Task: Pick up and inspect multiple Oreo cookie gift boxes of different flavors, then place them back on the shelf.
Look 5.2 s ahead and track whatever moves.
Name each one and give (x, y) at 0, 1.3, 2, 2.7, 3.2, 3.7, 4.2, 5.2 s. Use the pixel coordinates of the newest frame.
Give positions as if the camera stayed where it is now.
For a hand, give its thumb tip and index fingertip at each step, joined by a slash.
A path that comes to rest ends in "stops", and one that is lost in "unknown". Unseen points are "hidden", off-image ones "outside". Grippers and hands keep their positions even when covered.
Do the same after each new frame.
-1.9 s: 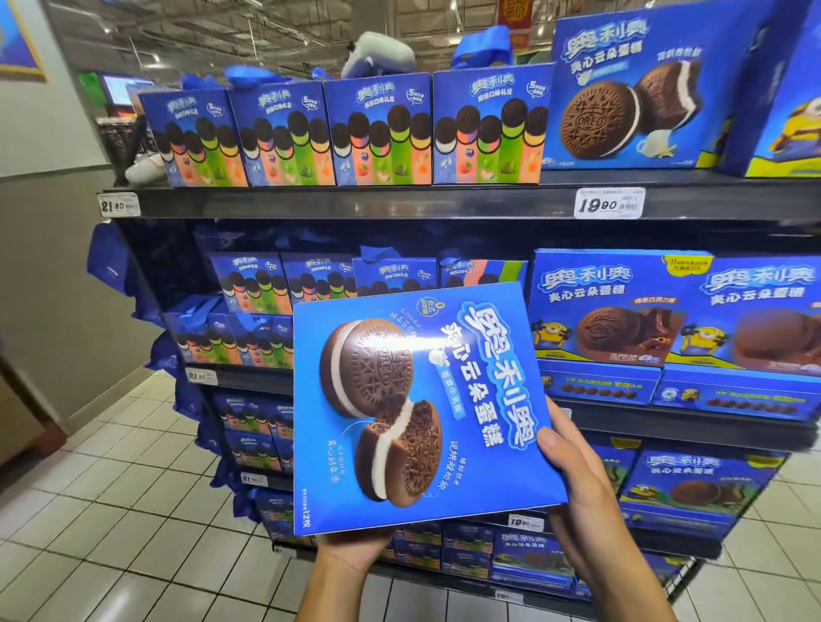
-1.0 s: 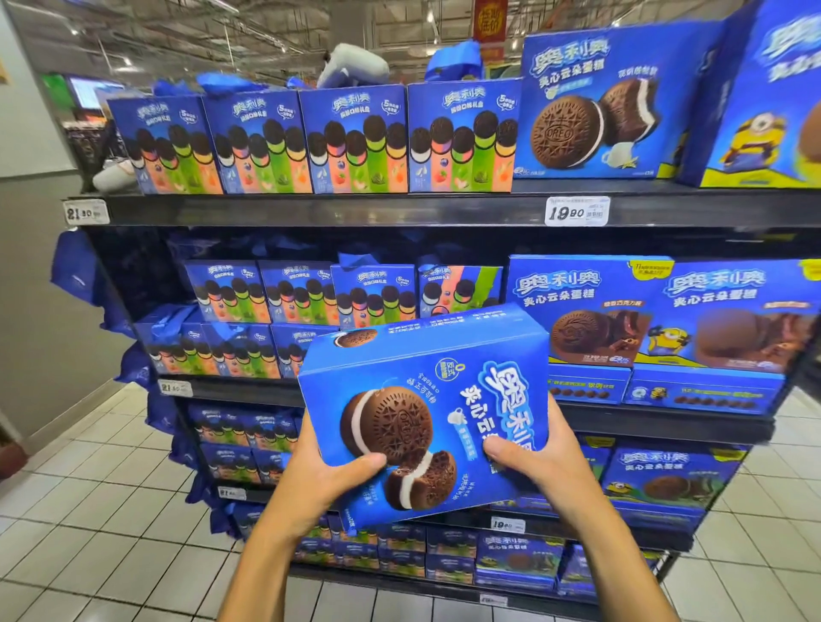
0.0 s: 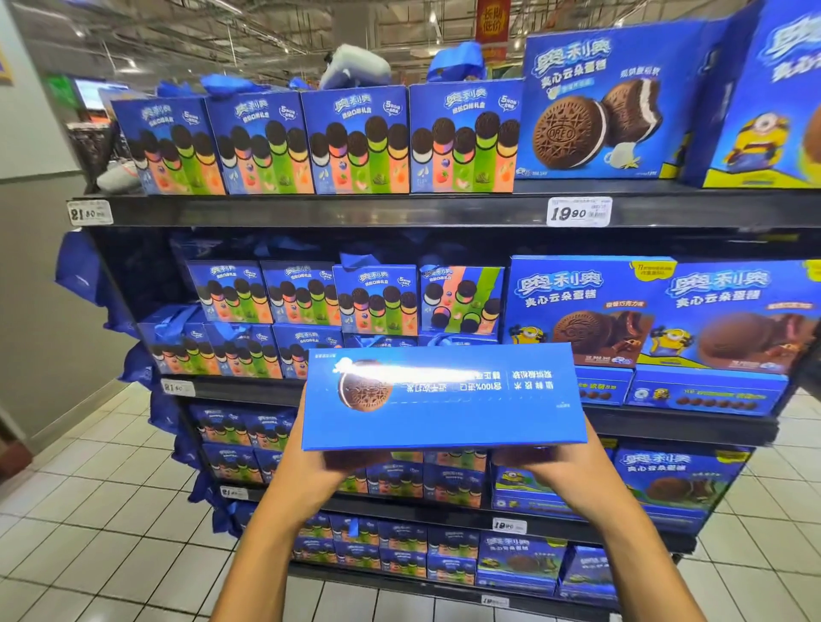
blue Oreo vanilla cake box: (444, 400) (454, 406) (476, 399) (453, 382) (441, 372) (399, 348) (417, 319) (657, 76)
left hand: (384, 460)/(358, 402) (453, 414)/(403, 369) (382, 388)/(366, 353) (382, 420)/(374, 374) (355, 385)/(360, 357) (312, 362)/(328, 338) (324, 330)/(341, 303) (565, 86)/(559, 81)
right hand: (502, 473)/(505, 399) (491, 410)/(520, 378) (600, 452)/(544, 409) (569, 379)/(528, 369) (513, 392)/(509, 367) (462, 367)/(467, 344) (498, 348)/(530, 302) (746, 92)/(740, 76)

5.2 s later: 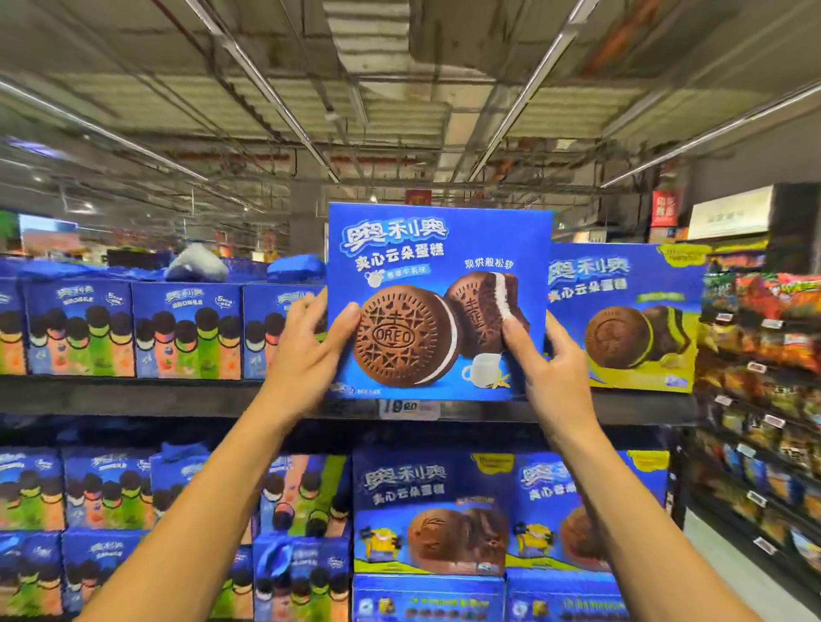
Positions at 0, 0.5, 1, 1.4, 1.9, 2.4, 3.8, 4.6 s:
blue and yellow Minions Oreo pistachio cake box: (623, 318) (623, 318) (623, 318) (623, 318) (623, 318) (623, 318) (649, 317) (725, 331)
left hand: (356, 308)/(360, 298) (376, 305)/(371, 290) (370, 317)/(349, 298) (378, 335)/(355, 297) (385, 352)/(351, 305) (403, 360)/(384, 330) (593, 358)/(533, 341) (604, 401)/(571, 357)
right hand: (506, 323)/(502, 308) (503, 326)/(514, 335) (491, 331)/(522, 311) (499, 337)/(520, 313) (494, 335)/(516, 318) (526, 358)/(531, 337) (679, 337)/(660, 329) (765, 358)/(733, 362)

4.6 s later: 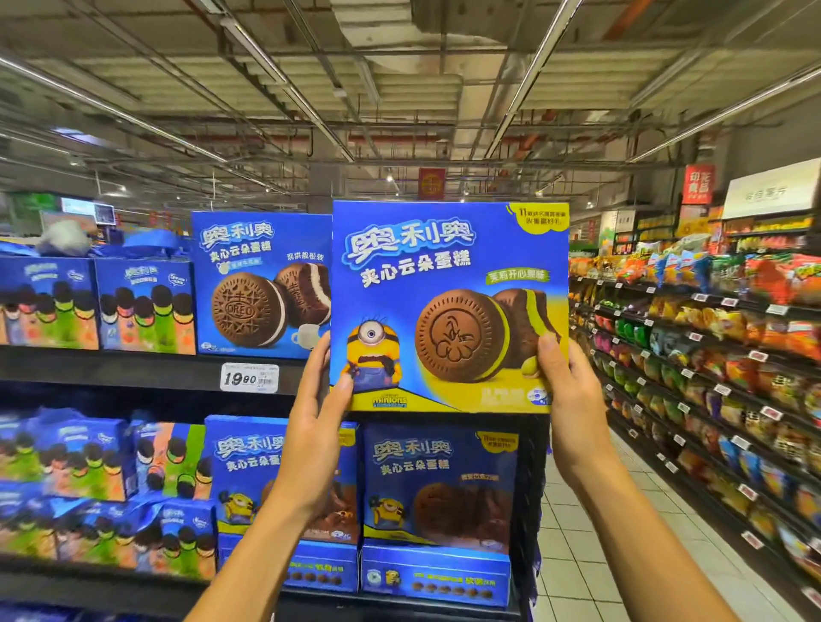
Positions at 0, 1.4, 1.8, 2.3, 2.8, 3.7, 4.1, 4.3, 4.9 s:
blue and yellow Minions Oreo pistachio cake box: (449, 307) (258, 585) (242, 618) outside (240, 620) outside outside outside (401, 602)
left hand: (350, 377)/(332, 332) outside/(156, 588) outside outside outside outside outside outside outside
right hand: (541, 337)/(524, 341) outside/(384, 593) outside outside outside outside outside outside outside

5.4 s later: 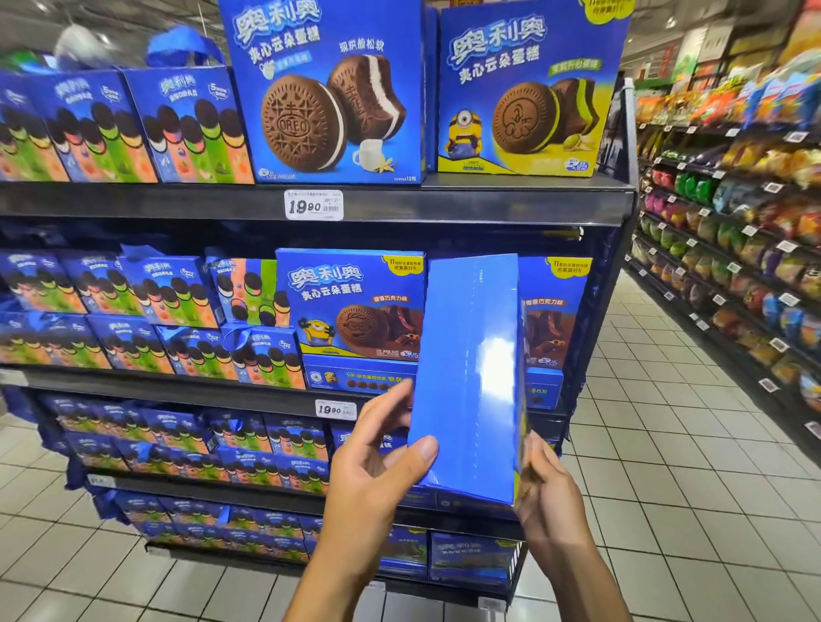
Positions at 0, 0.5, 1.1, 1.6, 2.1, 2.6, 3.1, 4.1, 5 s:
blue and yellow Minions Oreo pistachio cake box: (471, 377) (475, 373) (455, 362) (453, 356) (450, 374) (432, 365) (444, 349) (441, 381) (438, 358)
left hand: (435, 451)/(422, 385) (412, 439)/(385, 384) (372, 410)/(386, 392) (379, 410)/(394, 399) (369, 420)/(385, 404) (350, 416)/(338, 382) (352, 418)/(327, 372) (348, 433)/(325, 392) (343, 422)/(322, 370)
right hand: (529, 446)/(515, 429) (561, 419)/(566, 397) (552, 409)/(527, 383) (492, 430)/(494, 376) (501, 452)/(500, 388) (542, 423)/(534, 384) (550, 383)/(523, 364) (548, 400)/(520, 383) (542, 363)/(499, 359)

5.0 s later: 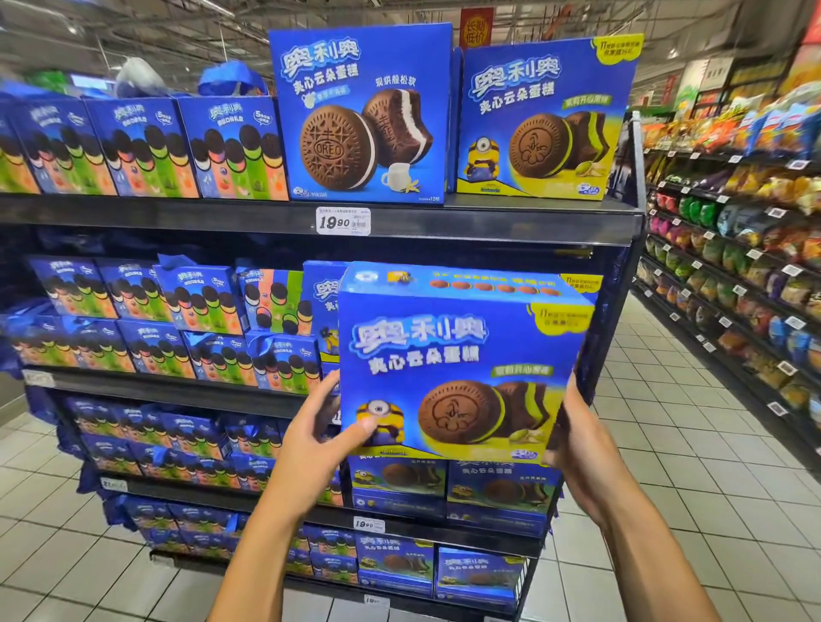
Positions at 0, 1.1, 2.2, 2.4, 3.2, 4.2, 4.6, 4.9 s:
blue and yellow Minions Oreo pistachio cake box: (459, 365) (448, 353) (458, 356) (453, 365) (388, 342) (441, 375) (445, 390) (454, 398)
left hand: (371, 423)/(350, 374) (299, 326)/(345, 368) (329, 397)/(350, 366) (334, 401)/(346, 377) (335, 378)/(356, 348) (320, 396)/(354, 381) (378, 424)/(366, 382) (385, 423)/(373, 383)
right hand: (558, 372)/(516, 368) (552, 332)/(526, 335) (599, 392)/(533, 373) (566, 392)/(513, 368) (441, 389)/(424, 334) (544, 400)/(536, 364) (545, 414)/(535, 379) (554, 422)/(542, 387)

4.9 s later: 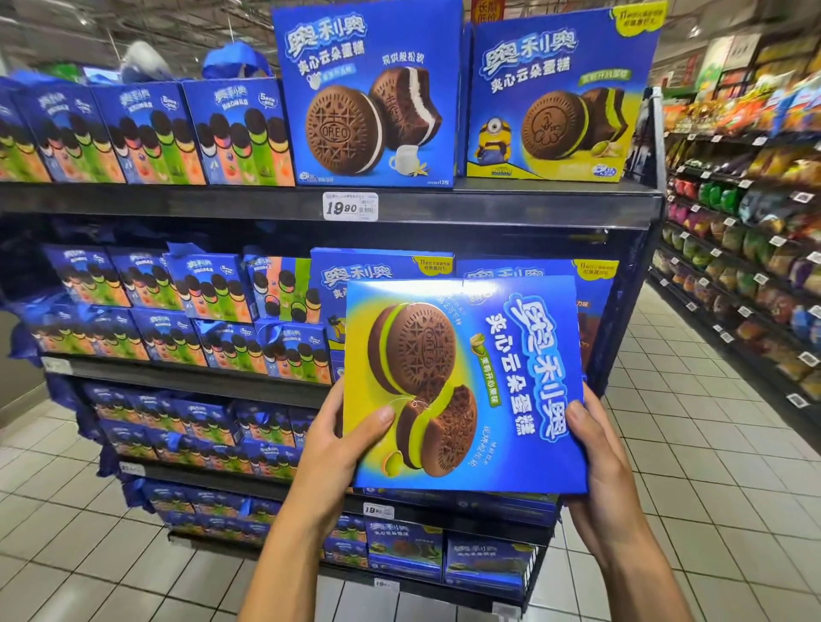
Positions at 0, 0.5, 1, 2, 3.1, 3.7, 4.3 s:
blue and yellow Minions Oreo pistachio cake box: (463, 385) (473, 380) (467, 401) (462, 393) (447, 407) (461, 390) (472, 390)
left hand: (393, 410)/(381, 370) (351, 387)/(377, 370) (345, 381)/(376, 379) (343, 401)/(362, 377) (347, 427)/(350, 388) (349, 455)/(346, 421) (353, 467)/(342, 430)
right hand: (566, 410)/(554, 375) (593, 397)/(553, 381) (566, 402)/(543, 391) (568, 414)/(543, 391) (557, 418)/(533, 390) (570, 422)/(550, 425) (577, 414)/(557, 414)

